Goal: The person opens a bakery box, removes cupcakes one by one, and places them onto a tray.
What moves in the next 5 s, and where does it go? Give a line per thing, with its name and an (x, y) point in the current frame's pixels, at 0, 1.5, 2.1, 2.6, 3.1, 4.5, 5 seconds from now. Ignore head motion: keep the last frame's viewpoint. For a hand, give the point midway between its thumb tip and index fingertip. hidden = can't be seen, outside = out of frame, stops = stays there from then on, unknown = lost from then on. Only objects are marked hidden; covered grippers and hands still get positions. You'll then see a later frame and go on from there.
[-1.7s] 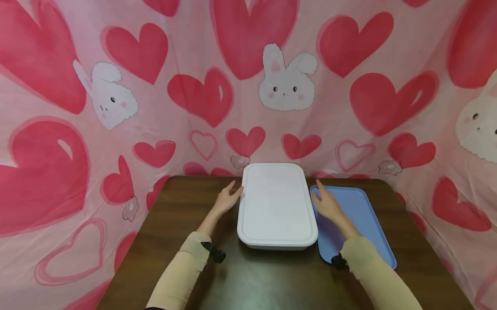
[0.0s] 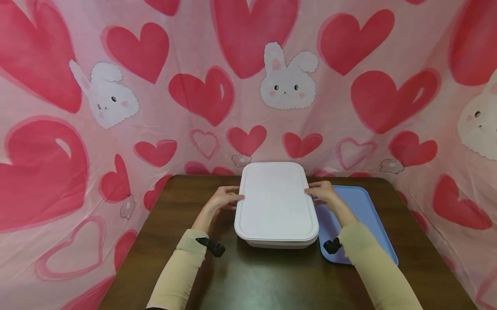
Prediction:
white box lid: (276, 200) (248, 199) (239, 197) (227, 199) (216, 202) (201, 206) (205, 215)
left hand: (242, 194) (214, 194) (209, 194) (198, 196) (187, 200) (176, 203) (181, 213)
right hand: (308, 190) (279, 185) (268, 183) (258, 185) (246, 187) (224, 203) (227, 211)

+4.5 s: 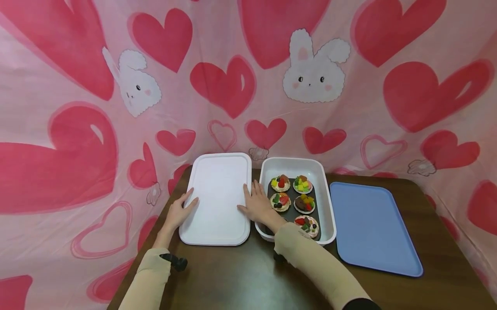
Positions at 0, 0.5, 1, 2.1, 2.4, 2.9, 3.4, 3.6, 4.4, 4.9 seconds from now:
left hand: (193, 194) (198, 203) (200, 204) (232, 203) (241, 203) (258, 209) (270, 217) stops
right hand: (240, 196) (243, 204) (242, 199) (257, 186) (268, 183) (286, 181) (297, 179) (298, 180) (301, 190) (302, 190)

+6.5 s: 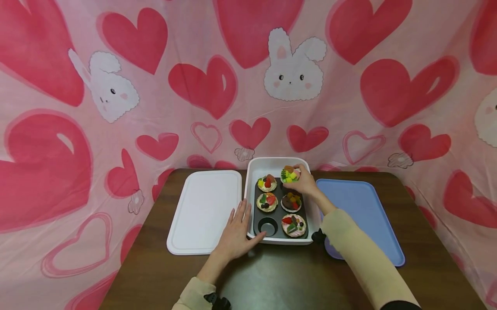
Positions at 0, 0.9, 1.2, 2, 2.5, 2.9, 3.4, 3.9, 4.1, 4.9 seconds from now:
cupcake with yellow and green fruit: (290, 175) (295, 176) (300, 178) (318, 183) (336, 184) (351, 184) (361, 183) (359, 184) (357, 185) (362, 187)
right hand: (289, 177) (296, 177) (300, 178) (320, 184) (340, 185) (355, 185) (367, 185) (365, 187) (365, 188) (369, 191)

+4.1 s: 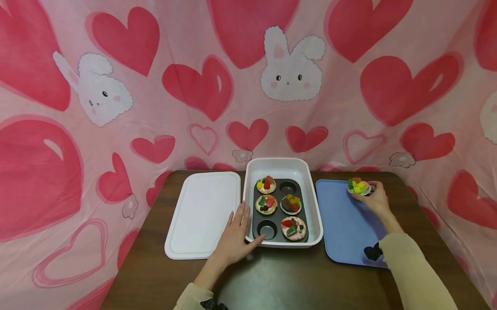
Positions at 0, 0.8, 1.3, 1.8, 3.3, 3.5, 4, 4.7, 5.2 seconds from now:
right hand: (367, 190) (371, 193) (370, 192) (349, 189) (289, 201) stops

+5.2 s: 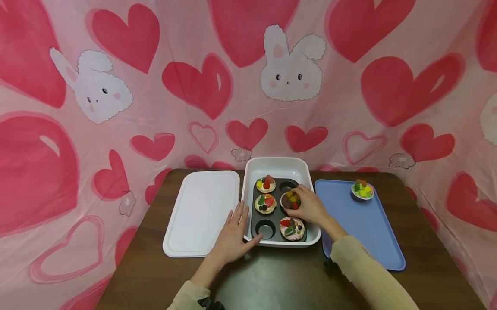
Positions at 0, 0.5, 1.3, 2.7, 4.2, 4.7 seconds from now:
chocolate cupcake with fruit: (290, 201) (291, 196) (301, 187) (326, 184) stops
right hand: (288, 204) (288, 200) (299, 186) (327, 184) (331, 188) (331, 188)

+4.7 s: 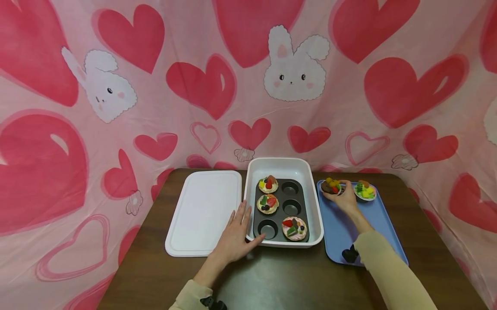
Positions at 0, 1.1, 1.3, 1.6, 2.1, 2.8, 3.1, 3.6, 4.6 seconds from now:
right hand: (334, 189) (335, 190) (337, 188) (337, 185) (328, 191) (306, 213) (298, 222) (290, 227) (292, 233)

